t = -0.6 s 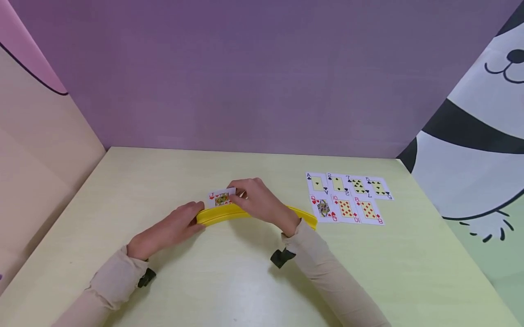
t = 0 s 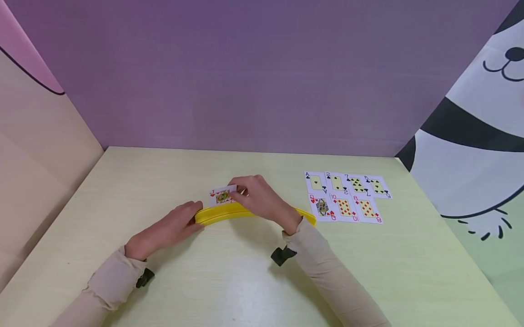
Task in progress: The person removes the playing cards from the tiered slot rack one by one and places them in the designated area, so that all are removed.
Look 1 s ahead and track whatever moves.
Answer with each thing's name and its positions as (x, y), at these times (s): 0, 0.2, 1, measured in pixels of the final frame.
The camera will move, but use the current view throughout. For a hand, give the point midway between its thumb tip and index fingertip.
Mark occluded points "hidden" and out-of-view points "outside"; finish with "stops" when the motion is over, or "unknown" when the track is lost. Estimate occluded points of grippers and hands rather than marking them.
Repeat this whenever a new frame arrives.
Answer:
jack of hearts playing card: (224, 197) (225, 194) (238, 187)
right hand: (239, 193) (241, 191) (253, 178)

